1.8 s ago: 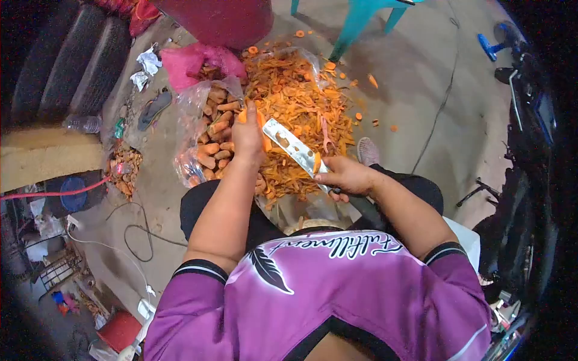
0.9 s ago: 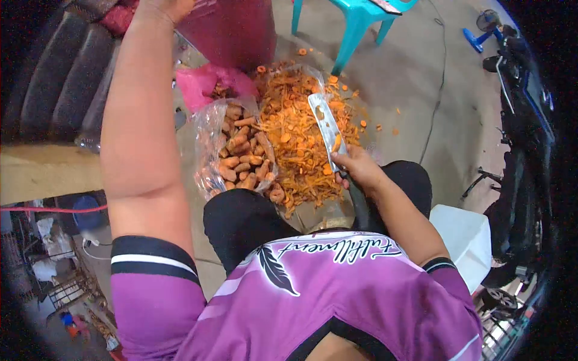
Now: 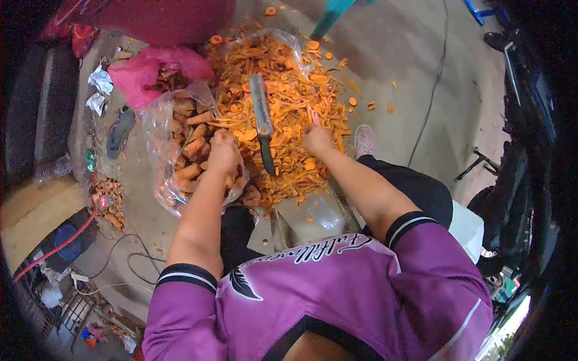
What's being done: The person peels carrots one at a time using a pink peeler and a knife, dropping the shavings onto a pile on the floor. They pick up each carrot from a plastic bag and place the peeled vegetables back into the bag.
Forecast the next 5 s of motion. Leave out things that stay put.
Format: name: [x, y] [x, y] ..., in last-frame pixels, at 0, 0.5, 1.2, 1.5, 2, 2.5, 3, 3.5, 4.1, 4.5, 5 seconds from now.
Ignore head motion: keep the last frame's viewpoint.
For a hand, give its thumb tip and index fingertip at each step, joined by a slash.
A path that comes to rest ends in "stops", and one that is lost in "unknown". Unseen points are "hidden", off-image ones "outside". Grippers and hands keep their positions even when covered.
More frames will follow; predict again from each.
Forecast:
pink Y-shaped peeler: [315, 121] [319, 130] [347, 129] [350, 150] [347, 172] [351, 143] [351, 140] [348, 142] [333, 185] [344, 144] [332, 174]
short carrot: hidden [194, 115] [263, 191] [324, 218] [338, 224] [328, 224] [330, 222] [328, 223] [322, 217] [331, 229] [326, 219]
left hand: [235, 145]/[231, 138] [203, 118]/[201, 108] [266, 188]/[255, 170] [318, 229]/[327, 217] [334, 215]/[346, 213] [322, 211]/[339, 207] [322, 211]/[337, 210] [320, 210]/[336, 208] [315, 206]/[332, 206] [327, 210]/[338, 207] [319, 206]/[330, 203]
right hand: [305, 137]/[309, 133] [315, 140]/[323, 133] [351, 151]/[350, 151] [390, 192]/[373, 188] [379, 236]/[369, 217] [377, 187]/[371, 178] [376, 178]/[372, 171] [369, 182]/[366, 173] [354, 238]/[346, 227] [370, 169]/[365, 166] [349, 221]/[345, 209]

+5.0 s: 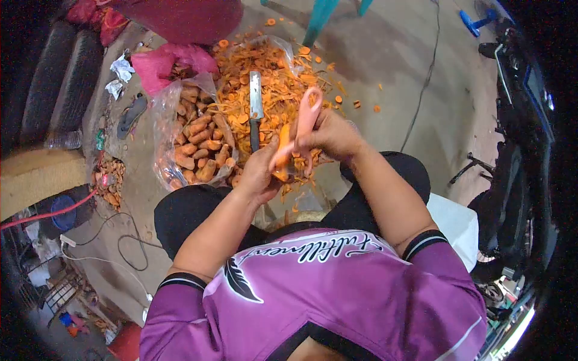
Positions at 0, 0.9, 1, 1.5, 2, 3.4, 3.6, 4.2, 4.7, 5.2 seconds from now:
pink Y-shaped peeler: [301, 135] [316, 106] [329, 96] [296, 141] [336, 92] [285, 135] [295, 117] [309, 105] [303, 115] [301, 121]
short carrot: [284, 153] [289, 158] [288, 155] [278, 145] [286, 153] [262, 152] [268, 161] [277, 160] [273, 164] [275, 165]
left hand: [275, 137]/[289, 142] [280, 138]/[293, 143] [280, 136]/[292, 141] [268, 130]/[287, 134] [277, 136]/[296, 141] [249, 139]/[268, 134] [255, 143]/[274, 143] [266, 148]/[283, 151] [263, 143]/[282, 149] [269, 146]/[284, 151]
right hand: [299, 143]/[296, 136] [315, 98]/[313, 101] [326, 90]/[325, 91] [295, 149]/[290, 143] [333, 86]/[332, 88] [281, 131]/[277, 131] [295, 114]/[293, 114] [307, 100]/[307, 100] [299, 110]/[298, 111] [296, 120]/[293, 118]

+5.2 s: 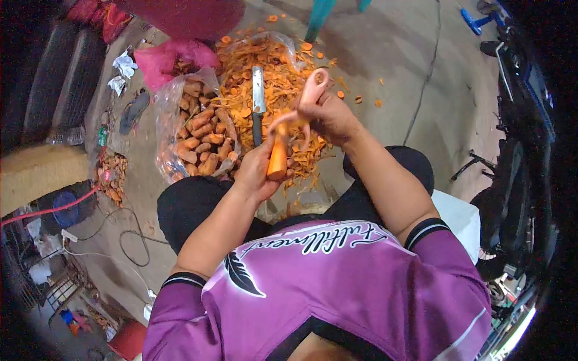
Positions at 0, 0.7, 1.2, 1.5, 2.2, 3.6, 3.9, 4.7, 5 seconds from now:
large knife with black handle: [258, 107] [258, 107] [258, 107] [258, 107] [258, 107] [258, 107] [258, 107] [252, 99] [254, 96]
pink Y-shaped peeler: [303, 110] [316, 93] [316, 94] [317, 96] [311, 100] [311, 99] [310, 105] [284, 95] [284, 95]
short carrot: [278, 153] [284, 152] [289, 146] [290, 146] [285, 144] [283, 141] [282, 150] [248, 136] [252, 136]
left hand: [272, 134]/[287, 140] [283, 137]/[292, 136] [298, 152]/[291, 137] [299, 154]/[291, 137] [296, 152]/[291, 134] [293, 147]/[286, 134] [289, 157]/[279, 145] [252, 139]/[251, 132] [266, 143]/[260, 124]
right hand: [299, 109]/[296, 107] [314, 86]/[312, 88] [310, 91]/[309, 92] [311, 92]/[307, 95] [311, 92]/[306, 94] [308, 96]/[307, 95] [305, 101]/[310, 103] [256, 112]/[260, 105] [267, 101]/[261, 100]

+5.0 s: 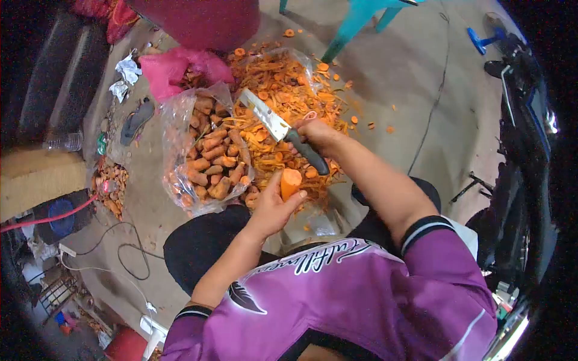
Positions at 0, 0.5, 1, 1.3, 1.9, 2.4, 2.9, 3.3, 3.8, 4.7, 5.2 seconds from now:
large knife with black handle: [284, 131] [345, 185] [340, 177] [333, 182] [324, 182] [328, 154] [323, 153] [305, 142] [273, 142] stops
pink Y-shaped peeler: [308, 118] [308, 118] [308, 118] [308, 118] [308, 118] [308, 118] [308, 118] [308, 118] [300, 120] [354, 136] [367, 189]
short carrot: [290, 184] [327, 205] [327, 202] [329, 207] [324, 203] outside hidden hidden hidden hidden hidden
long carrot: hidden hidden hidden hidden hidden hidden hidden hidden [231, 134] [273, 150] [327, 188]
left hand: [306, 194]/[296, 170] [338, 218]/[334, 193] [335, 216]/[332, 191] [338, 222]/[336, 201] [340, 216]/[333, 208] outside [209, 111]/[210, 110] [217, 145]/[212, 141] [242, 134]/[229, 132] [260, 152]/[281, 156] [316, 175]/[333, 182]
right hand: [296, 137]/[289, 134] [341, 218]/[342, 183] [339, 214]/[337, 185] [336, 219]/[335, 195] [328, 205]/[332, 193] [330, 174]/[342, 167] [322, 169]/[334, 164] [300, 145]/[313, 155] [290, 124]/[298, 134] [353, 129]/[347, 128] [357, 187]/[353, 176]

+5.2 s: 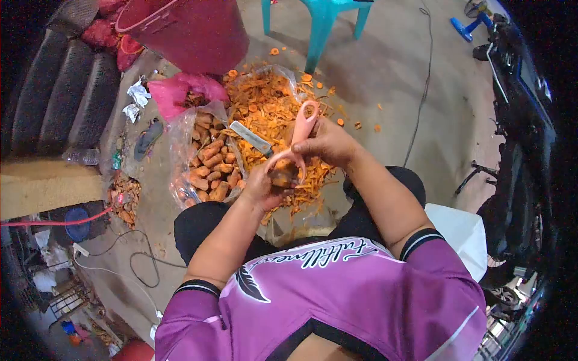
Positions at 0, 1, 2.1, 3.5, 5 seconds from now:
pink Y-shaped peeler: [296, 144] [297, 114] [299, 115] [292, 127] [300, 115]
long carrot: [284, 162] [276, 160] stops
left hand: [273, 152]/[291, 158] [266, 151]/[278, 159] [263, 149]/[279, 154] stops
right hand: [295, 149]/[294, 143] [297, 112]/[298, 113] [298, 116]/[298, 114] [289, 132]/[289, 128] [299, 115]/[299, 113]

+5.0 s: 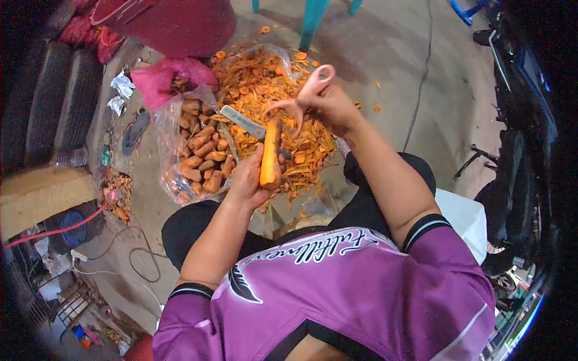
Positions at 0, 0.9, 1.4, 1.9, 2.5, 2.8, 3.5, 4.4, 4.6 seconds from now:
pink Y-shaped peeler: [301, 100] [283, 142] [286, 136] [300, 101] [301, 100] [280, 149] [284, 140] stops
right hand: [300, 101]/[300, 98] [285, 145]/[280, 139] [287, 143]/[283, 137] [299, 101]/[300, 99] [301, 99]/[301, 98] [280, 155]/[273, 145] [284, 145]/[279, 139] [283, 155]/[276, 148] [286, 148]/[279, 145]

